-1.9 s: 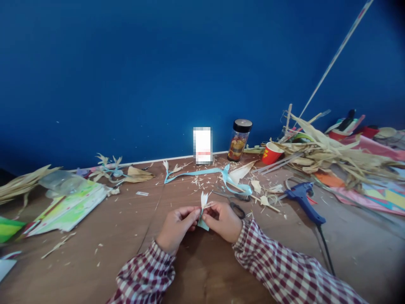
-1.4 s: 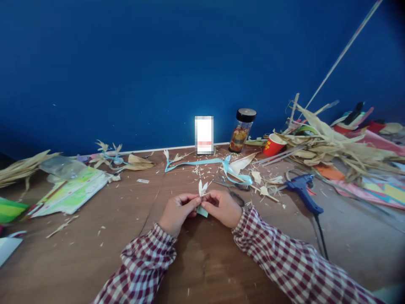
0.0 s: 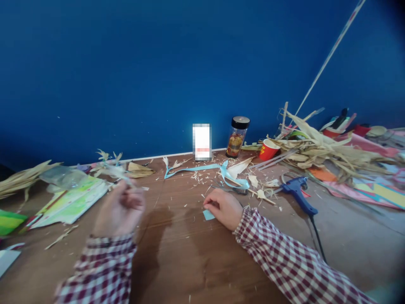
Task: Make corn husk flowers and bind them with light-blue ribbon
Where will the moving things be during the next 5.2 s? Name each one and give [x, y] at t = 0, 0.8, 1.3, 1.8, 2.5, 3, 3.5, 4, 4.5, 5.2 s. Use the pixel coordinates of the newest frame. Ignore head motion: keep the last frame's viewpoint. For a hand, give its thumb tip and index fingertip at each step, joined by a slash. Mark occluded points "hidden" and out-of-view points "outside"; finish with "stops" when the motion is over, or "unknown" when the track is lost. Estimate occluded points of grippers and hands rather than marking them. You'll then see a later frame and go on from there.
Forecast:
small corn husk flower: [121, 175] [179, 190] [178, 190] [180, 189] [172, 188] [177, 191] stops
blue hot glue gun: [296, 190] [298, 189] [312, 178] [348, 154] [228, 183] [218, 199] stops
left hand: [119, 184]/[122, 180] [179, 197]/[180, 193] [181, 196]/[180, 194] [181, 196]/[182, 192] [175, 192]/[176, 193] [180, 194]/[179, 196] stops
right hand: [208, 206]/[205, 206] [298, 199]/[301, 192] [310, 193]/[309, 179] [336, 174]/[338, 158] [229, 190]/[222, 195] [220, 206]/[217, 216] [217, 209]/[216, 219] stops

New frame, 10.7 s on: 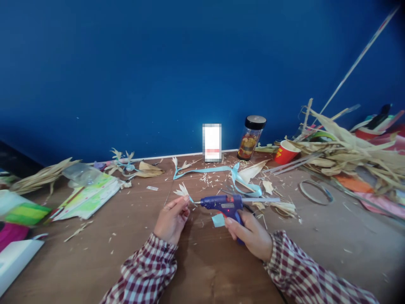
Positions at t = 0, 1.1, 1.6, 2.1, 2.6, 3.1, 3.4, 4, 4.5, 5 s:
blue hot glue gun: [228, 207] [225, 209] [226, 208] [226, 208] [229, 207] [229, 209] [228, 209] [319, 194] [338, 203] [338, 203]
right hand: [226, 218]/[229, 229] [224, 220]/[226, 228] [224, 219]/[227, 228] [225, 219]/[228, 228] [227, 217]/[231, 229] [227, 219]/[232, 234] [228, 219]/[231, 233] [326, 205]/[325, 196] [304, 223]/[298, 223] [223, 221]/[223, 217]

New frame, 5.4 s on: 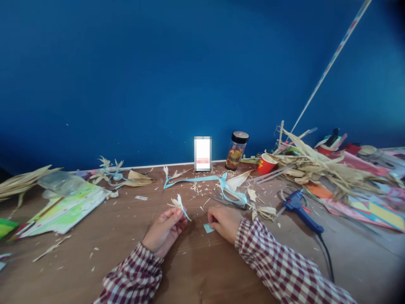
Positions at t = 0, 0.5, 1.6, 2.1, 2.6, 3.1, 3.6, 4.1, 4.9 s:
small corn husk flower: [180, 205] [188, 210] [188, 210] [188, 210] [189, 209] [188, 209] [188, 209] [182, 206] [185, 214]
light-blue ribbon square: [209, 228] [203, 224] [198, 220] [198, 220] [198, 221] [198, 220] [198, 221] [195, 213] [199, 212]
left hand: [183, 212]/[183, 211] [190, 217]/[189, 219] [190, 216]/[190, 215] [191, 216]/[191, 216] [191, 216]/[191, 216] [192, 216]/[192, 215] [192, 215]/[190, 216] [186, 212]/[185, 211] [191, 215]/[191, 212]
right hand: [212, 226]/[211, 222] [206, 219]/[202, 219] [201, 216]/[203, 219] [201, 217]/[203, 219] [201, 217]/[203, 219] [201, 218]/[203, 220] [201, 217]/[202, 219] [197, 230]/[196, 211] [197, 218]/[197, 214]

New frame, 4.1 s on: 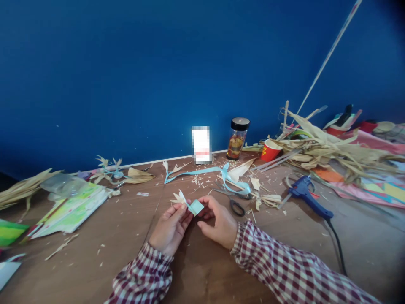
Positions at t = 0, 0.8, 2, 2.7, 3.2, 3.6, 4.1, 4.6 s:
small corn husk flower: [182, 200] [186, 208] [188, 212] [191, 223] [197, 223] stops
left hand: [187, 206]/[186, 205] [192, 209]/[192, 206] [198, 211]/[189, 197] [193, 206]/[191, 202] [192, 207]/[190, 204] [194, 209]/[192, 201] [192, 208]/[193, 205] [193, 209]/[193, 205]
right hand: [199, 224]/[197, 204] [198, 211]/[198, 208] [201, 209]/[201, 210] [195, 217]/[196, 215] [197, 215]/[198, 219] [197, 216]/[200, 220] [198, 218]/[200, 222] [198, 218]/[198, 219]

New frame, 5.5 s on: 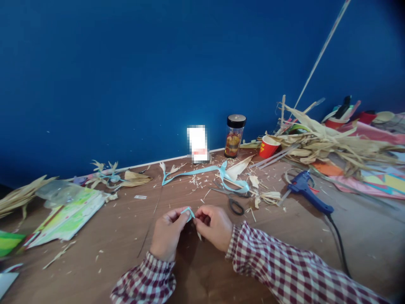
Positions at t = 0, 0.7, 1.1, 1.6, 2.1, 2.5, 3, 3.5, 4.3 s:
small corn husk flower: [197, 227] [197, 228] [198, 227] [203, 234] [199, 230] [196, 234] [194, 234] [194, 228] [187, 207]
light-blue ribbon square: [189, 214] [189, 212] [189, 210] [194, 214] [197, 212] [195, 213] [194, 214] [197, 208] [203, 211]
left hand: [192, 211]/[192, 209] [191, 209]/[192, 210] [194, 213]/[192, 206] [198, 217]/[190, 199] [200, 218]/[194, 200] [199, 218]/[191, 199] [198, 218]/[190, 200] [196, 214]/[190, 198] [192, 212]/[187, 203]
right hand: [195, 221]/[194, 224] [195, 221]/[195, 224] [196, 219]/[196, 222] [199, 212]/[194, 211] [199, 211]/[200, 212] [199, 213]/[200, 214] [197, 219]/[197, 216] [199, 209]/[201, 213] [196, 215]/[197, 219]

